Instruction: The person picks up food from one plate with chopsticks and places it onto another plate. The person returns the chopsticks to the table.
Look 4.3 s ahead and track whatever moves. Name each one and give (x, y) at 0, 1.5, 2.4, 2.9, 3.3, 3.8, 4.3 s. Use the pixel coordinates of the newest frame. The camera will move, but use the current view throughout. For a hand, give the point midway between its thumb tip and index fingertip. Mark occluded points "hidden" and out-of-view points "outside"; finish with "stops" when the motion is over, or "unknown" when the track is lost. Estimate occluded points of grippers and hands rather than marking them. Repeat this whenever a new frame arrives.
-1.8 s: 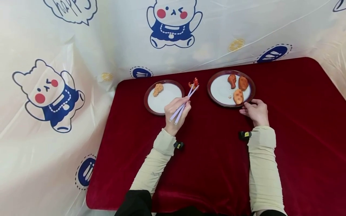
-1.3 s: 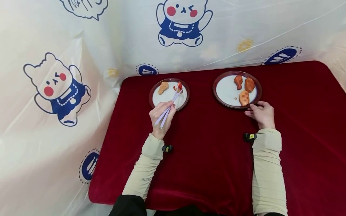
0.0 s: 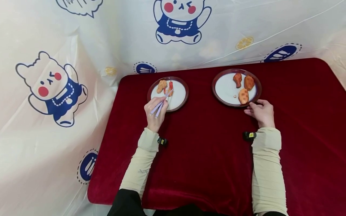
pair of lavender chopsticks: (161, 104) (166, 98) (187, 97) (193, 99) (199, 102) (202, 103) (207, 95)
left hand: (160, 99) (164, 93) (188, 95) (195, 99) (200, 107) (201, 108) (208, 100)

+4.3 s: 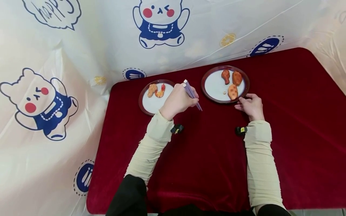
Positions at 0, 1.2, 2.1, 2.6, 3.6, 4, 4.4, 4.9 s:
pair of lavender chopsticks: (192, 95) (214, 84) (222, 82) (225, 81) (223, 83) (221, 82) (219, 85) (214, 91)
left hand: (193, 100) (217, 82) (225, 79) (226, 78) (224, 79) (221, 79) (220, 81) (214, 86)

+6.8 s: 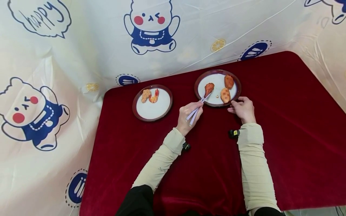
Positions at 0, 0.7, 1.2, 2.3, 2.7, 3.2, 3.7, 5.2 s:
pair of lavender chopsticks: (197, 108) (192, 111) (168, 115) (152, 119) (152, 116) (152, 113) (152, 112) (149, 114)
dark brown chicken drumstick: (209, 89) (204, 90) (180, 91) (162, 96) stops
left hand: (198, 105) (192, 108) (168, 112) (150, 115) (150, 113) (151, 110) (151, 108) (149, 111)

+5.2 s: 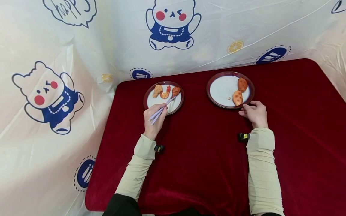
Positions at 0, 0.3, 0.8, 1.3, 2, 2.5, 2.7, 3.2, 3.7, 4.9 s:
pair of lavender chopsticks: (162, 110) (161, 111) (170, 109) (184, 108) (211, 108) (220, 104) (221, 104) (227, 100) (234, 99) (234, 99)
left hand: (162, 106) (161, 107) (171, 106) (186, 105) (214, 105) (223, 103) (225, 102) (231, 99) (237, 100) (235, 97)

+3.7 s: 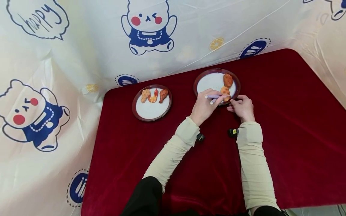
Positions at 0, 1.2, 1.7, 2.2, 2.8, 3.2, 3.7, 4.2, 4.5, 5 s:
pair of lavender chopsticks: (217, 97) (217, 97) (211, 98) (206, 100) (204, 98) (201, 98) (197, 99) (197, 98) (198, 100) (197, 103)
light orange spotted chicken wing: (225, 94) (224, 94) (221, 94) (218, 94) (221, 96) (221, 94) (220, 92) (219, 92) stops
left hand: (220, 97) (218, 95) (211, 95) (206, 98) (206, 97) (202, 95) (197, 96) (196, 95) (198, 97) (198, 100)

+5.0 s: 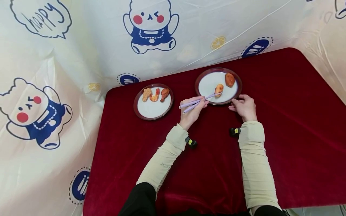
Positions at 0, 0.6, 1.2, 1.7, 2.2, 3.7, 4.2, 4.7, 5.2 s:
pair of lavender chopsticks: (199, 102) (199, 105) (197, 109) (196, 111) (190, 99) (202, 86) (199, 87) stops
light orange spotted chicken wing: (218, 91) (215, 91) (212, 91) (212, 94) (214, 92) (213, 91) (211, 94) (211, 94) (214, 95)
left hand: (200, 99) (199, 103) (198, 106) (197, 108) (187, 96) (203, 87) (199, 89) (196, 89) (200, 89)

